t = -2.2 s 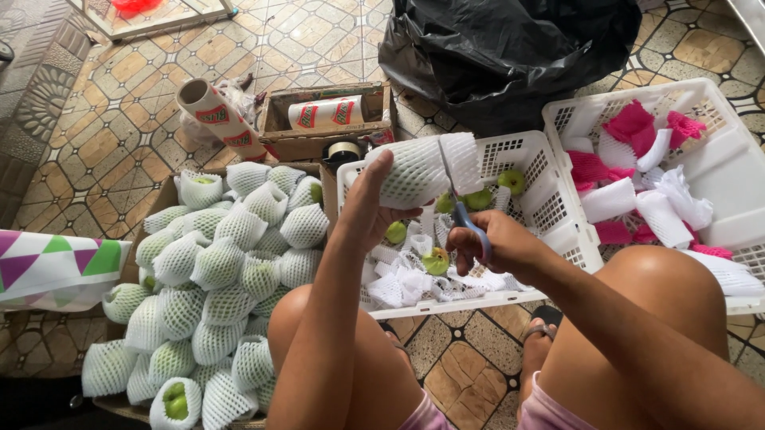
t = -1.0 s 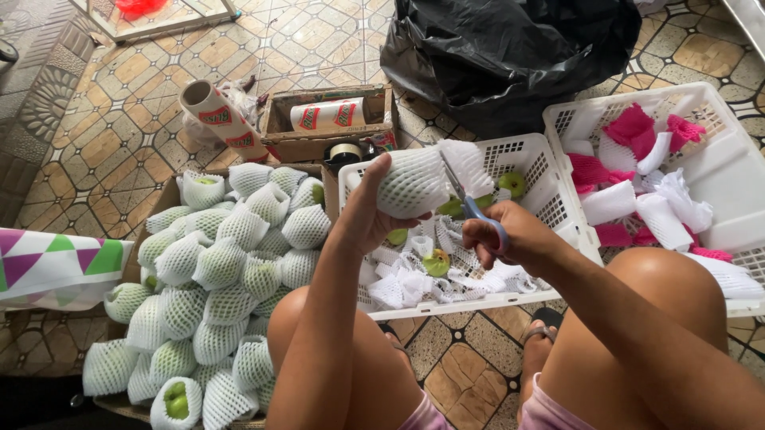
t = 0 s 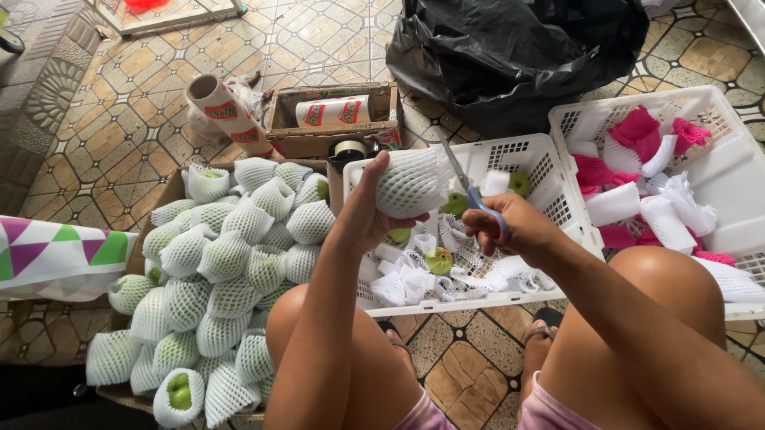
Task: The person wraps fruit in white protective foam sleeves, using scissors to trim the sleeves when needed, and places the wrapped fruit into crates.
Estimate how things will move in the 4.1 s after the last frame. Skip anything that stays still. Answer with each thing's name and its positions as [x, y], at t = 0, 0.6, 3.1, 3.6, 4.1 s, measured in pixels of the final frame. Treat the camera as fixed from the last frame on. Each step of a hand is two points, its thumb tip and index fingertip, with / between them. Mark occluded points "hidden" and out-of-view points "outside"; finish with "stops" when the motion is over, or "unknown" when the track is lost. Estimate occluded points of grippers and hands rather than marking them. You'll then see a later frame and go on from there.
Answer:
blue-handled scissors: [471, 193] [487, 201] [452, 288] stops
guava in white foam sleeve: [409, 183] [275, 180] hidden hidden hidden
large white foam net sleeve: [729, 281] hidden [657, 293] [665, 264] [648, 185]
left hand: [378, 151]/[411, 176] [246, 169]/[291, 154] unknown
right hand: [460, 216]/[469, 234] [477, 209]/[476, 218] [649, 264]/[663, 258] [663, 254]/[667, 241] [719, 180]/[686, 169]

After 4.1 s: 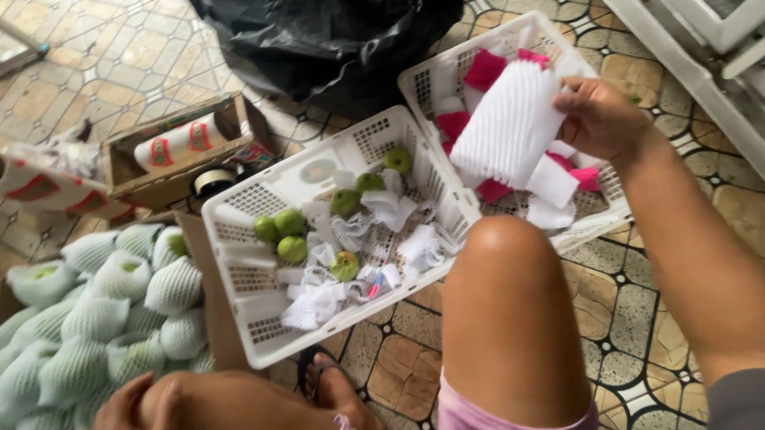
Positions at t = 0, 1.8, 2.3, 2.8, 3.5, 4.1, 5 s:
white foam net sleeve: hidden [510, 97] [506, 97] [487, 94] [253, 196] [263, 185] [222, 196]
large white foam net sleeve: [508, 124] [524, 189] stops
right hand: [560, 104]/[534, 99] [486, 124]/[498, 110] [484, 123]/[490, 109] [507, 100]/[510, 97] [286, 204]/[277, 214] [259, 186]/[251, 181] [226, 193]/[206, 180]

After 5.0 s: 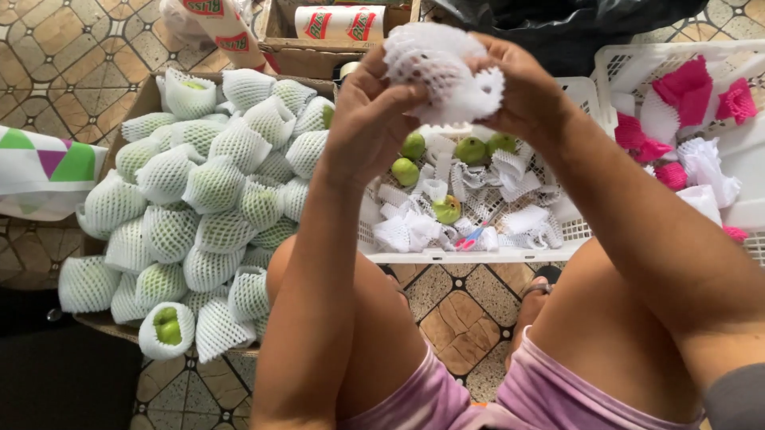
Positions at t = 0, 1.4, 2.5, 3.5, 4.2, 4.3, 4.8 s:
green guava: [502, 145] [495, 131] [536, 127] [560, 122] [534, 141] [537, 140] [547, 137]
white foam net sleeve: [440, 74] [416, 58] [451, 90] [494, 108] [480, 124] [485, 129] [469, 126]
left hand: [418, 96]/[420, 45] [403, 77]/[392, 75] [481, 101]/[483, 129] [494, 147]/[486, 92] [459, 127]/[459, 93] [476, 120]/[475, 105] [442, 118]/[436, 108]
right hand: [470, 68]/[435, 52] [499, 123]/[499, 127] [546, 141]/[506, 64] [589, 95]/[539, 93] [553, 119]/[514, 117] [549, 122]/[519, 117] [555, 127]/[533, 97]

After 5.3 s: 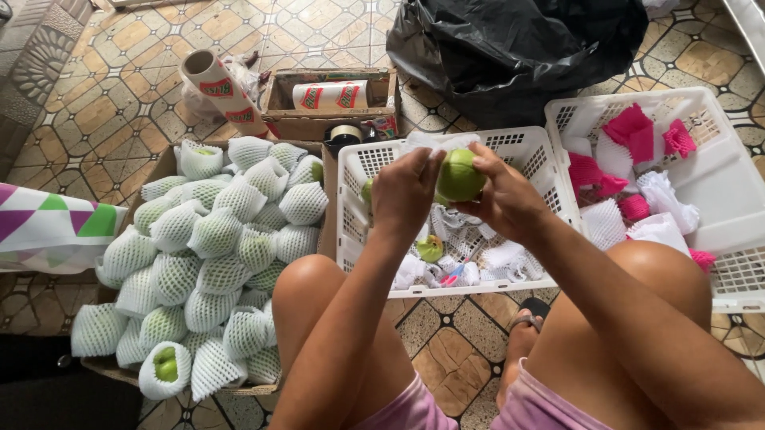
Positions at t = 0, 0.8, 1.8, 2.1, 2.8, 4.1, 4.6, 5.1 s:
green guava: [460, 174] [479, 156] [461, 171] [465, 170] [421, 149] [407, 155] [404, 160] [379, 158]
white foam net sleeve: [433, 146] [479, 159] [459, 179] [460, 177] [432, 158] [426, 163] [415, 165] [399, 161]
left hand: [440, 153]/[435, 161] [458, 216]/[470, 211] [421, 145]/[437, 158] [408, 128]/[433, 133] [442, 149]/[393, 114] [372, 132]/[403, 120] [366, 135]/[388, 132] [341, 132]/[369, 132]
right hand: [474, 158]/[466, 141] [506, 135]/[462, 127] [472, 206]/[497, 161] [507, 144]/[452, 138] [489, 141]/[464, 142] [510, 121]/[503, 128] [422, 158]/[417, 139] [467, 178]/[456, 171]

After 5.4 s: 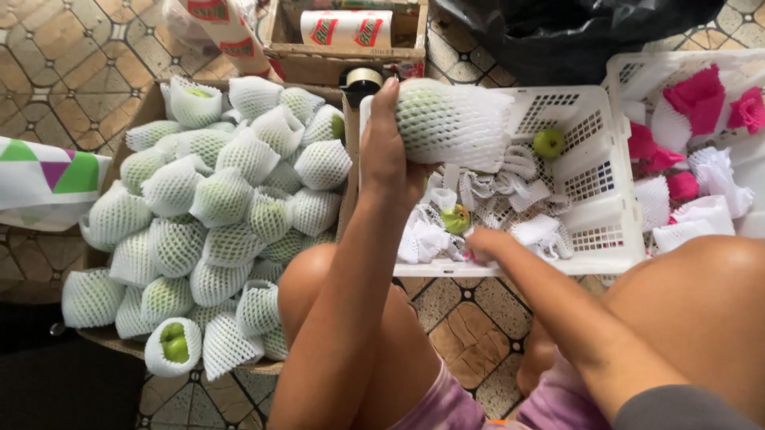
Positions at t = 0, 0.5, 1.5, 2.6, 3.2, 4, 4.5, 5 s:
blue-handled scissors: [480, 252] [472, 256] [569, 168] [686, 97] [583, 204] [530, 196] [524, 193] [532, 194]
green guava: [427, 121] [425, 115] [490, 154] [505, 145] [443, 107] [451, 119] [446, 115] [453, 120]
white foam net sleeve: [454, 124] [448, 117] [505, 164] [535, 142] [465, 98] [477, 114] [466, 111] [475, 115]
left hand: [386, 86]/[417, 87] [387, 72]/[406, 86] [471, 106]/[484, 127] [494, 113]/[501, 122] [432, 72]/[422, 84] [476, 97]/[442, 75] [468, 90]/[436, 74] [475, 94]/[447, 81]
right hand: [480, 258]/[473, 260] [465, 254]/[473, 252] [559, 151]/[546, 151] [589, 131]/[607, 109] [578, 240]/[547, 230] [514, 243]/[506, 235] [507, 230]/[508, 234] [514, 232]/[512, 237]

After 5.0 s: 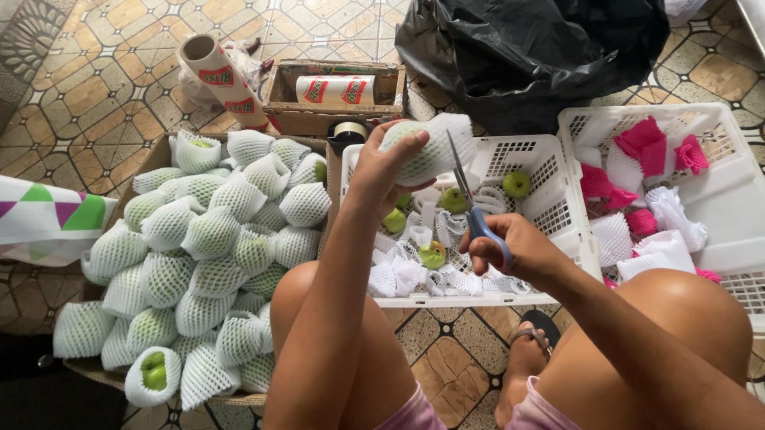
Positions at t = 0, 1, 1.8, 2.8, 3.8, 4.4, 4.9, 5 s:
blue-handled scissors: [472, 211] [473, 226] [470, 205] [473, 204] [477, 204] [479, 200] [482, 197] [482, 194]
green guava: [410, 153] [391, 149] [409, 157] [415, 161] [422, 167] [429, 175] [435, 183] [437, 184]
white foam net sleeve: [428, 148] [410, 144] [427, 152] [431, 157] [437, 165] [437, 174] [442, 180] [442, 183]
left hand: [422, 130]/[406, 122] [396, 125]/[382, 122] [422, 134]/[406, 124] [432, 143]/[417, 129] [441, 155]/[426, 136] [448, 164]/[434, 145] [458, 176]/[446, 154] [457, 178]/[448, 154]
right hand: [462, 246]/[466, 254] [473, 274]/[469, 267] [460, 244]/[464, 246] [462, 243]/[465, 246] [465, 240]/[467, 244] [468, 232]/[471, 239] [474, 230]/[467, 236] [470, 224]/[476, 237]

